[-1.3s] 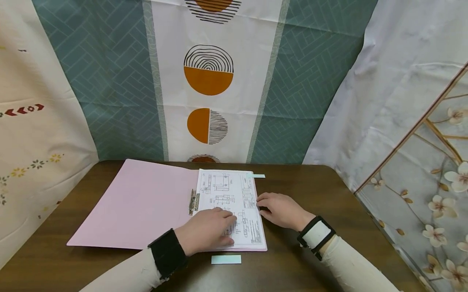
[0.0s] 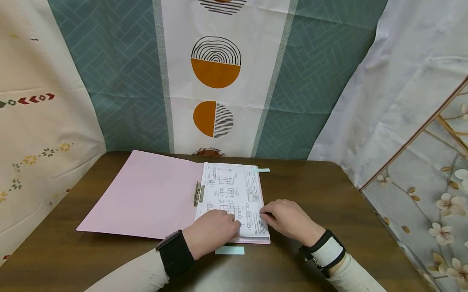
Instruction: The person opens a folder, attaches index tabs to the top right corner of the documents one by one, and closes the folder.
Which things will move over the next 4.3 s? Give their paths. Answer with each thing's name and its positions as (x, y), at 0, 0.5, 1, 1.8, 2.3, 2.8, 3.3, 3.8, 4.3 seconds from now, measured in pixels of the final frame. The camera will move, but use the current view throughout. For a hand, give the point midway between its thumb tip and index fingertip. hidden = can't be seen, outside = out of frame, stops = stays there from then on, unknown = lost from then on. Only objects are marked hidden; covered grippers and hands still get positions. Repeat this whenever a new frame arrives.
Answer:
white technical drawing sheet: (230, 197) (232, 194) (232, 192) (232, 191) (232, 191) (224, 186) (209, 177) (187, 181) (176, 186)
left hand: (232, 234) (235, 230) (236, 224) (233, 222) (228, 216) (210, 206) (191, 209) (187, 207) (198, 208)
right hand: (260, 218) (260, 213) (261, 207) (261, 206) (260, 207) (253, 219) stops

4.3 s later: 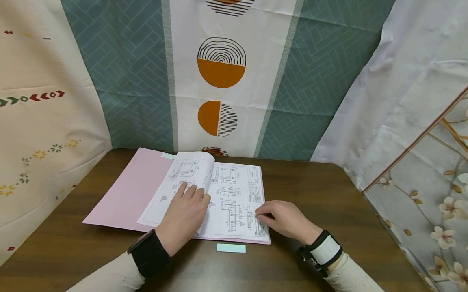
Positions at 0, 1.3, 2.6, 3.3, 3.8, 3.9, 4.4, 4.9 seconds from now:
left hand: (201, 206) (205, 210) (224, 250) stops

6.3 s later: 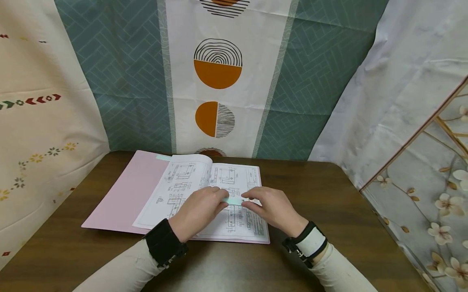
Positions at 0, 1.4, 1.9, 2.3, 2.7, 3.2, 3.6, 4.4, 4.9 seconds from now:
pad of light blue index tabs: (233, 200) (236, 205) (236, 206) (236, 206) (237, 207) (237, 207) (237, 207) (236, 206) (237, 210)

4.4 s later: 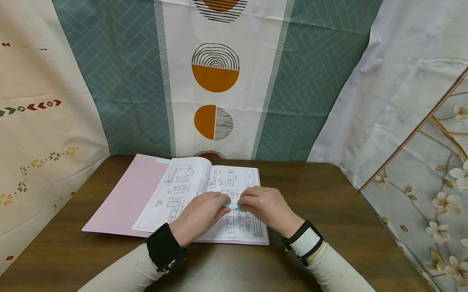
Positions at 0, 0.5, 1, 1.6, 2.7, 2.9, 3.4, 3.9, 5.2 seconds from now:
pad of light blue index tabs: (235, 208) (235, 211) (237, 216) (235, 220) (240, 245) (239, 249) (238, 252) (239, 253) (234, 252)
single light blue index tab: (235, 205) (234, 207) (234, 208) (239, 202) (243, 193) (242, 193) (242, 193) (242, 196) (255, 173)
left hand: (228, 210) (229, 214) (229, 218) (227, 221) (230, 245) (229, 249) (226, 253) (228, 249) (216, 219)
right hand: (237, 208) (237, 208) (238, 206) (242, 201) (247, 194) (247, 194) (247, 196) (246, 198) (259, 174)

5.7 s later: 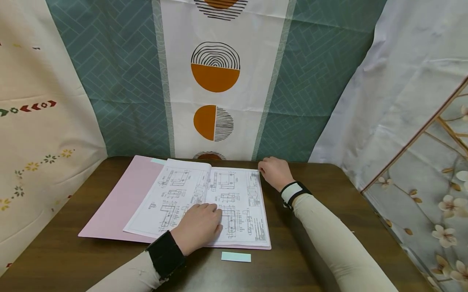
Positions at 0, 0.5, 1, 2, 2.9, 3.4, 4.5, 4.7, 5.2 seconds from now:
left hand: (217, 222) (217, 222) (218, 222) (224, 214) (255, 187) (254, 183) (256, 187) (254, 184) (250, 180)

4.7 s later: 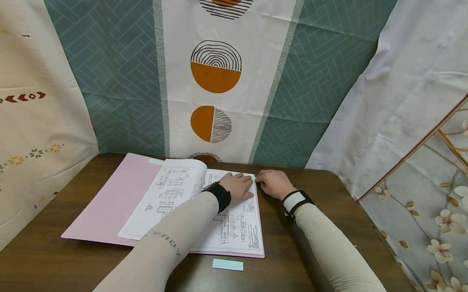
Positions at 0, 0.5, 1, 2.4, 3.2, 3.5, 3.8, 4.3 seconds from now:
white technical drawing sheet: (233, 212) (233, 212) (233, 212) (233, 212) (228, 210) (229, 209) (228, 207) (227, 199)
left hand: (251, 188) (247, 184) (240, 196) (225, 245) (225, 244) (223, 243) (223, 239) (213, 226)
right hand: (256, 182) (256, 182) (256, 186) (258, 229) (258, 227) (258, 226) (259, 222) (253, 230)

